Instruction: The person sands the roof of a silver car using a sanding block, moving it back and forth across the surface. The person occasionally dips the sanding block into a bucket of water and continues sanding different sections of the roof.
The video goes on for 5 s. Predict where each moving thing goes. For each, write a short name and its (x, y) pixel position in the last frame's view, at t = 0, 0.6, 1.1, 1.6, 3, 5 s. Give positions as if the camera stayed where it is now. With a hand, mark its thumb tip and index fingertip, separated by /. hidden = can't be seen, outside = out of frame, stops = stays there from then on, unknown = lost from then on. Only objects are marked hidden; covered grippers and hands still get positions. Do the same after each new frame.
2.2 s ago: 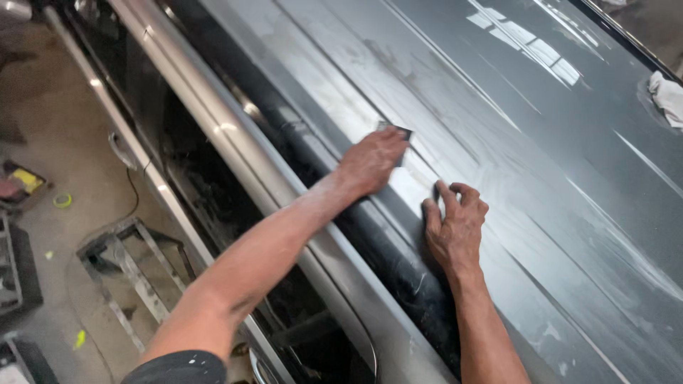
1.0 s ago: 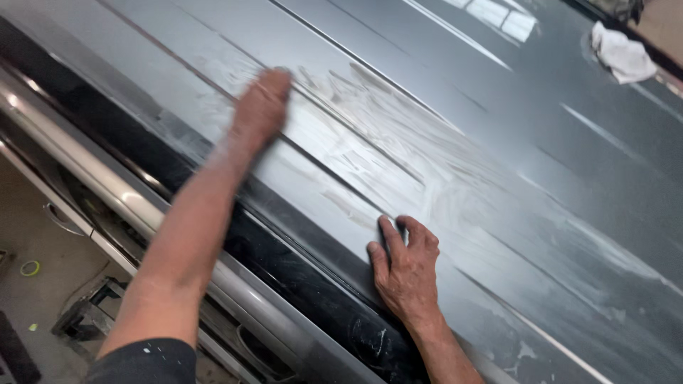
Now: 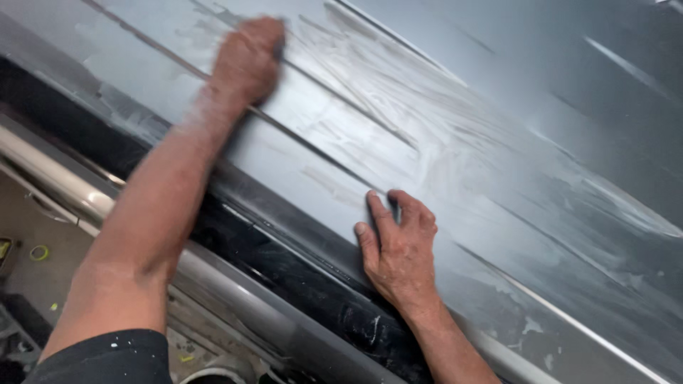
small dark sanding block: (274, 31) outside hidden hidden (264, 20) hidden
left hand: (281, 56)/(290, 50) (313, 8)/(319, 5) unknown

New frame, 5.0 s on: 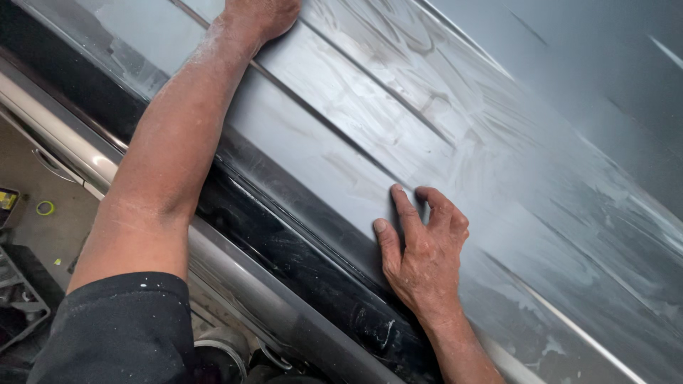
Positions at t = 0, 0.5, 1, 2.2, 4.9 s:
small dark sanding block: hidden hidden (378, 44) hidden (388, 13)

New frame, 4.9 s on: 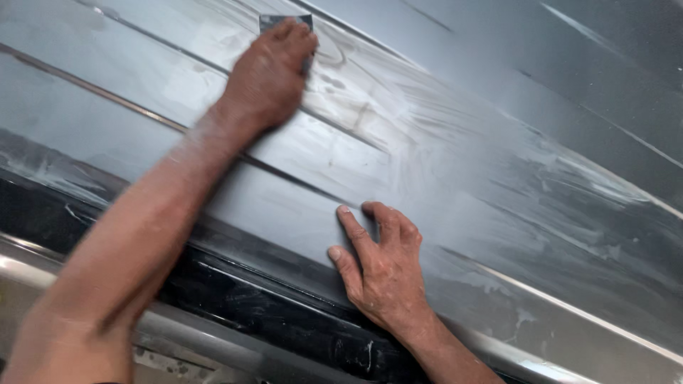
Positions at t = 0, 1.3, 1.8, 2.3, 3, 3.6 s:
small dark sanding block: (288, 27) hidden hidden hidden (380, 73) (315, 55)

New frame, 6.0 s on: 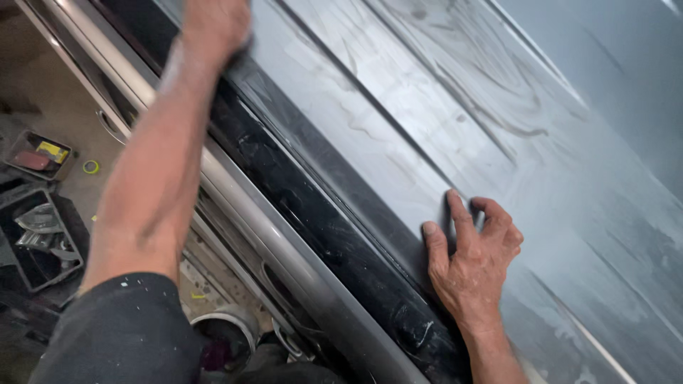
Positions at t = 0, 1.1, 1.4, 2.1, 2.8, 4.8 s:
small dark sanding block: hidden (349, 94) (315, 40) (300, 72) outside (257, 32)
left hand: (254, 7)/(257, 4) (358, 121)/(369, 88) (330, 70)/(341, 59) (322, 94)/(290, 76) (243, 11)/(228, 4) (276, 54)/(253, 30)
right hand: (428, 229)/(451, 198) (437, 223)/(454, 194) (438, 222)/(456, 192) (438, 215)/(456, 187) (435, 223)/(455, 193) (436, 211)/(456, 182)

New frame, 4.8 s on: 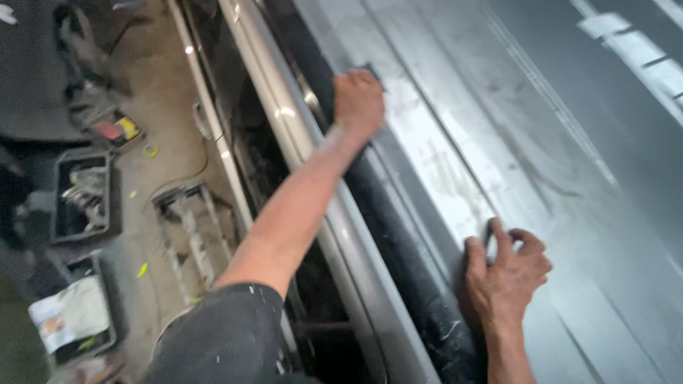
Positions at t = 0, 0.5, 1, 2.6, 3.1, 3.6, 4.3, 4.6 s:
small dark sanding block: (367, 77) hidden hidden (361, 74) (356, 78) (388, 131) (402, 133) (400, 112)
right hand: (471, 243)/(493, 224) (490, 259)/(503, 239) (470, 246)/(490, 230) unknown

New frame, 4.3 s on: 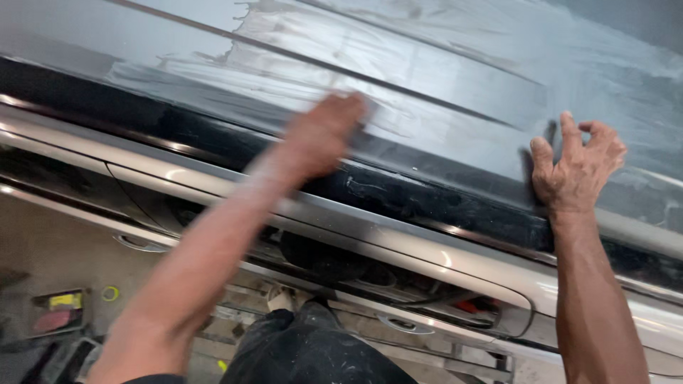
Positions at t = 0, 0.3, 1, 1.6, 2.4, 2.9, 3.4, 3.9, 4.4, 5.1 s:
small dark sanding block: (357, 107) (341, 90) (305, 70) (364, 99) (209, 67) (223, 44) (170, 19) (157, 22) (167, 23) (132, 10)
left hand: (334, 138)/(357, 103) (330, 118)/(344, 78) (290, 89)/(298, 64) (345, 111)/(354, 98) (215, 105)/(212, 76) (226, 67)/(227, 46) (171, 18)/(170, 0) (163, 45)/(166, 20) (160, 25)/(165, 14) (134, 23)/(141, 27)
right hand: (544, 150)/(565, 128) (540, 154)/(560, 134) (482, 182)/(509, 165) (487, 179)/(505, 162) (490, 191)/(512, 169) (493, 192)/(509, 174) (489, 174)/(511, 151) (464, 174)/(491, 150) (457, 170)/(485, 149) (458, 171)/(484, 151)

